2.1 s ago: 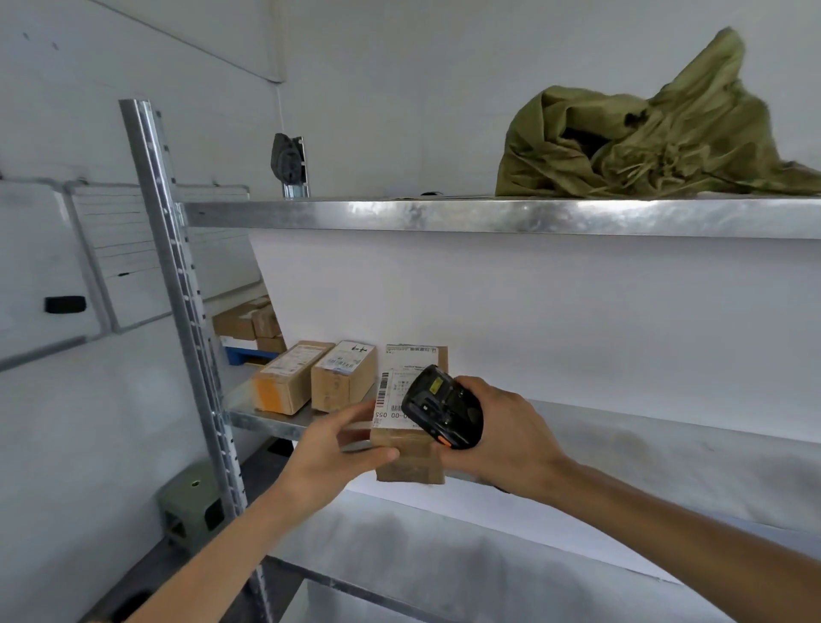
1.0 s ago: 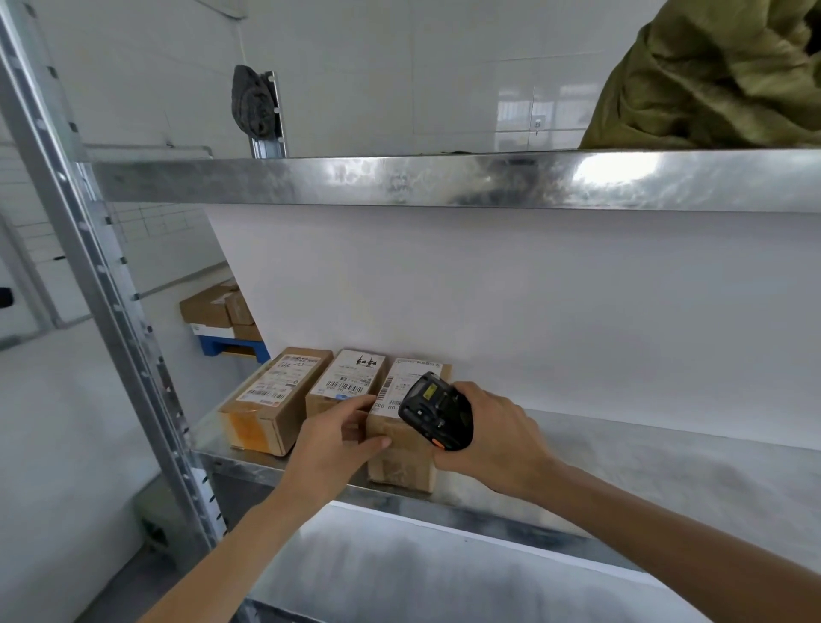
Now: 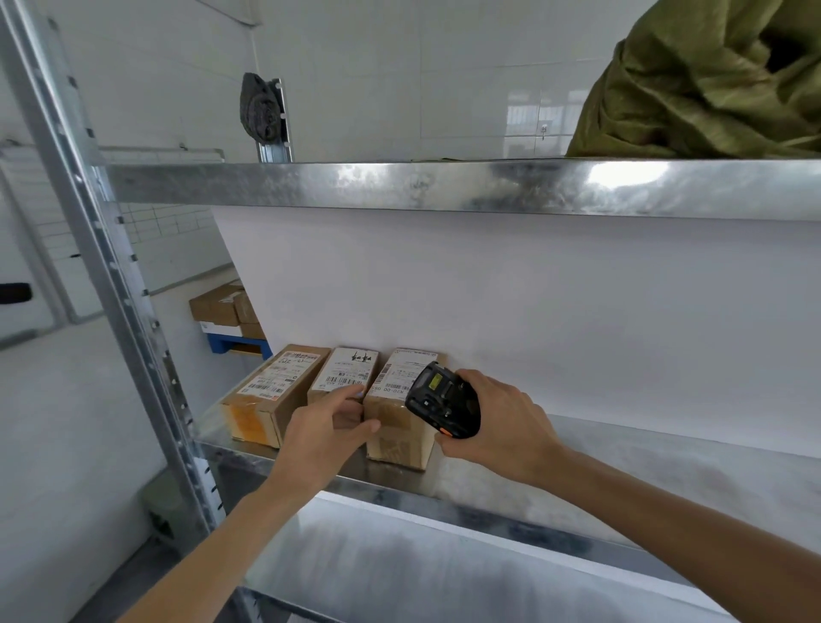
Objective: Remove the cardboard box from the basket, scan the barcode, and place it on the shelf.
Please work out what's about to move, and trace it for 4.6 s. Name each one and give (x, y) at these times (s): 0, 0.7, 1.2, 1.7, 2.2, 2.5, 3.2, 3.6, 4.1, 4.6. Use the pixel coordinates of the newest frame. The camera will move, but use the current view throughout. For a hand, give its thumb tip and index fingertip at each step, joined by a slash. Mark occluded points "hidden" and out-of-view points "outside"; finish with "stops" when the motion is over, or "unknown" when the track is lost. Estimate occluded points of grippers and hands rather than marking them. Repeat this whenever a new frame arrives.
black handheld barcode scanner: (444, 401) (235, 530) outside outside outside outside outside outside outside hidden
left hand: (376, 419)/(363, 382) (129, 585)/(95, 487) outside outside outside outside outside outside outside unknown
right hand: (440, 438)/(448, 391) (222, 602)/(226, 481) outside outside outside outside outside outside unknown

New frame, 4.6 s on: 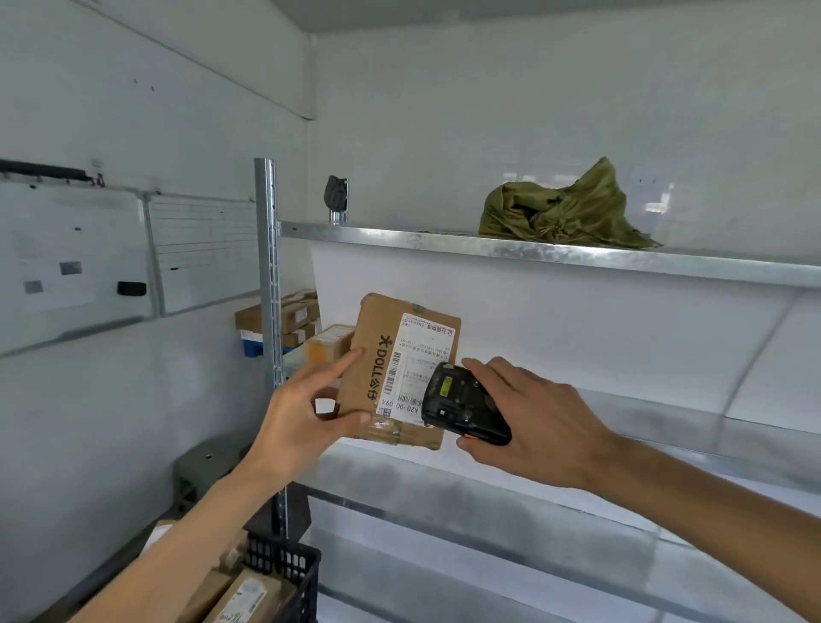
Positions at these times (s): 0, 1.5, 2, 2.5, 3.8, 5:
black handheld barcode scanner: (464, 403) (629, 361) (632, 364) (565, 371) (471, 370) (464, 367)
flat cardboard box printed DOLL: (400, 371) (500, 333) (504, 334) (484, 341) (445, 372) (444, 374)
left hand: (367, 422)/(358, 350) (469, 373)/(475, 302) (474, 376)/(478, 303) (459, 384)/(450, 313) (432, 393)/(428, 357) (432, 382)/(429, 362)
right hand: (457, 439)/(460, 359) (632, 394)/(618, 324) (643, 400)/(631, 331) (567, 413)/(561, 337) (467, 389)/(475, 359) (460, 380)/(470, 360)

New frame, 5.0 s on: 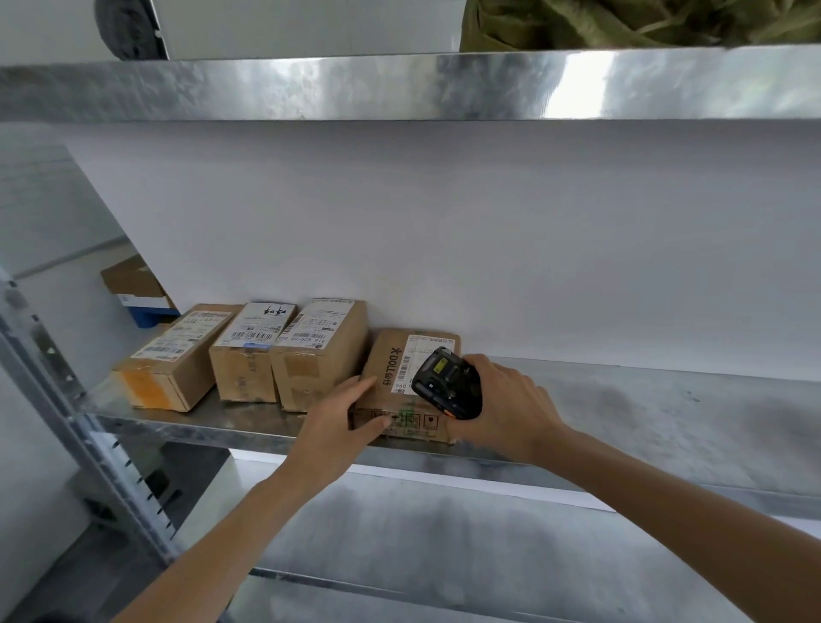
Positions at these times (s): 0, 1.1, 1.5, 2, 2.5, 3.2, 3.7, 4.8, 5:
black handheld barcode scanner: (448, 384) (241, 528) outside outside outside outside outside hidden hidden
flat cardboard box printed DOLL: (408, 383) (411, 408) stops
left hand: (386, 420)/(377, 374) (106, 608)/(69, 500) outside outside outside outside outside unknown
right hand: (442, 417)/(456, 364) (246, 601)/(236, 452) outside outside outside outside outside unknown

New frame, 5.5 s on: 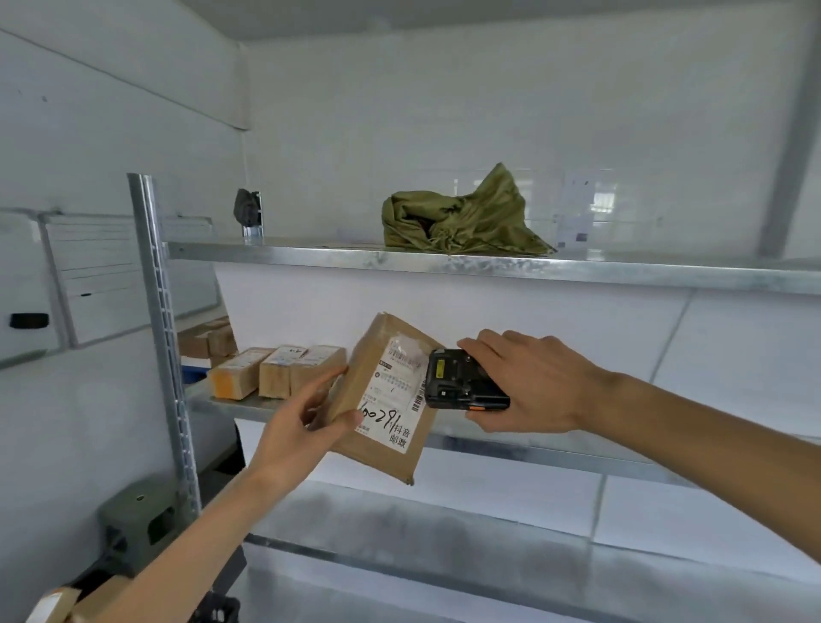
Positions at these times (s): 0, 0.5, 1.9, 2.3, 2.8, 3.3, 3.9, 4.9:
black handheld barcode scanner: (464, 382) (611, 394) (625, 400) (556, 389) (472, 375) (479, 391) (444, 399) (438, 380)
cardboard box with handwritten number on label: (385, 398) (491, 381) (485, 365) (466, 358) (427, 374) (447, 388) (420, 397) (414, 383)
left hand: (360, 417)/(348, 367) (464, 395)/(448, 348) (457, 378)/(447, 334) (438, 362)/(429, 340) (403, 364)/(403, 364) (442, 408)/(433, 385) (414, 416)/(410, 397) (408, 394)/(403, 374)
right hand: (466, 412)/(459, 345) (617, 423)/(608, 366) (637, 435)/(630, 367) (561, 422)/(553, 358) (456, 409)/(476, 354) (475, 420)/(481, 378) (441, 420)/(447, 389) (435, 398)/(442, 371)

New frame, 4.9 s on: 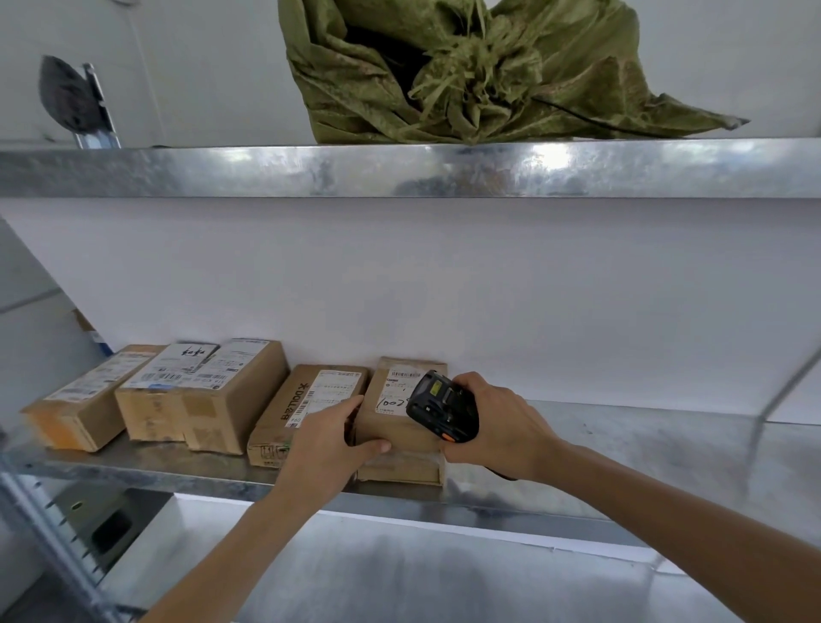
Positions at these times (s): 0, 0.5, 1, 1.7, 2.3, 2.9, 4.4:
black handheld barcode scanner: (443, 407) (448, 412) (162, 516) outside outside outside outside
cardboard box with blue-and-white label: hidden hidden outside outside outside outside (71, 535)
left hand: (389, 440)/(376, 397) (370, 436)/(346, 387) (21, 579)/(0, 505) outside outside outside outside
right hand: (439, 447)/(448, 387) (446, 455)/(446, 390) (151, 591)/(142, 467) outside outside outside outside/(47, 617)

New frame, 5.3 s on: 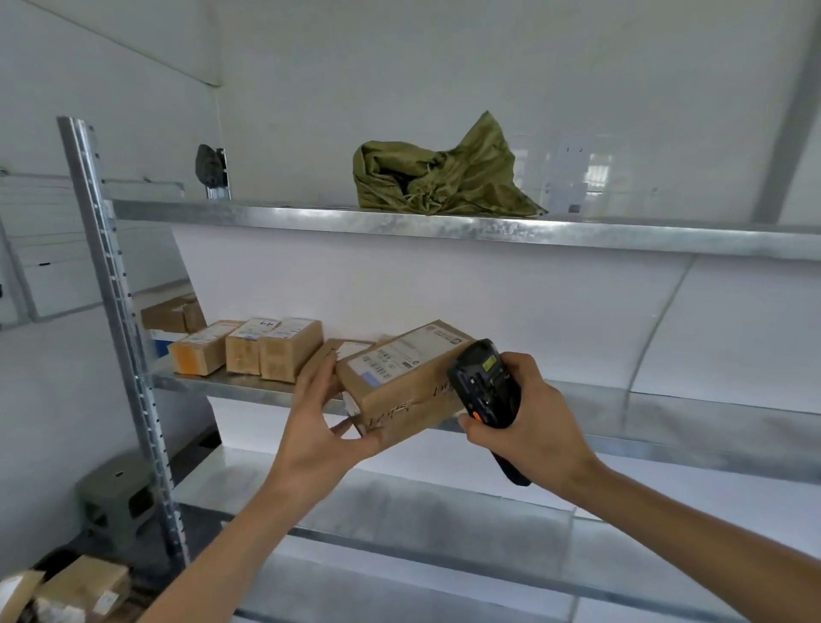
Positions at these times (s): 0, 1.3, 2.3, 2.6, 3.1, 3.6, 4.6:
black handheld barcode scanner: (486, 390) (574, 451) (580, 401) (578, 390) (580, 385) (569, 385) (491, 383)
cardboard box with blue-and-white label: (405, 382) (499, 390) (469, 373) (464, 367) (458, 366) (458, 365) (425, 371)
left hand: (394, 435)/(351, 348) (446, 408)/(443, 353) (428, 399)/(421, 322) (428, 397)/(423, 317) (421, 397)/(416, 316) (425, 394)/(417, 314) (397, 402)/(380, 365)
right hand: (464, 426)/(491, 369) (540, 493)/(581, 413) (597, 451)/(570, 367) (598, 433)/(577, 359) (601, 426)/(587, 361) (584, 428)/(569, 348) (485, 431)/(496, 361)

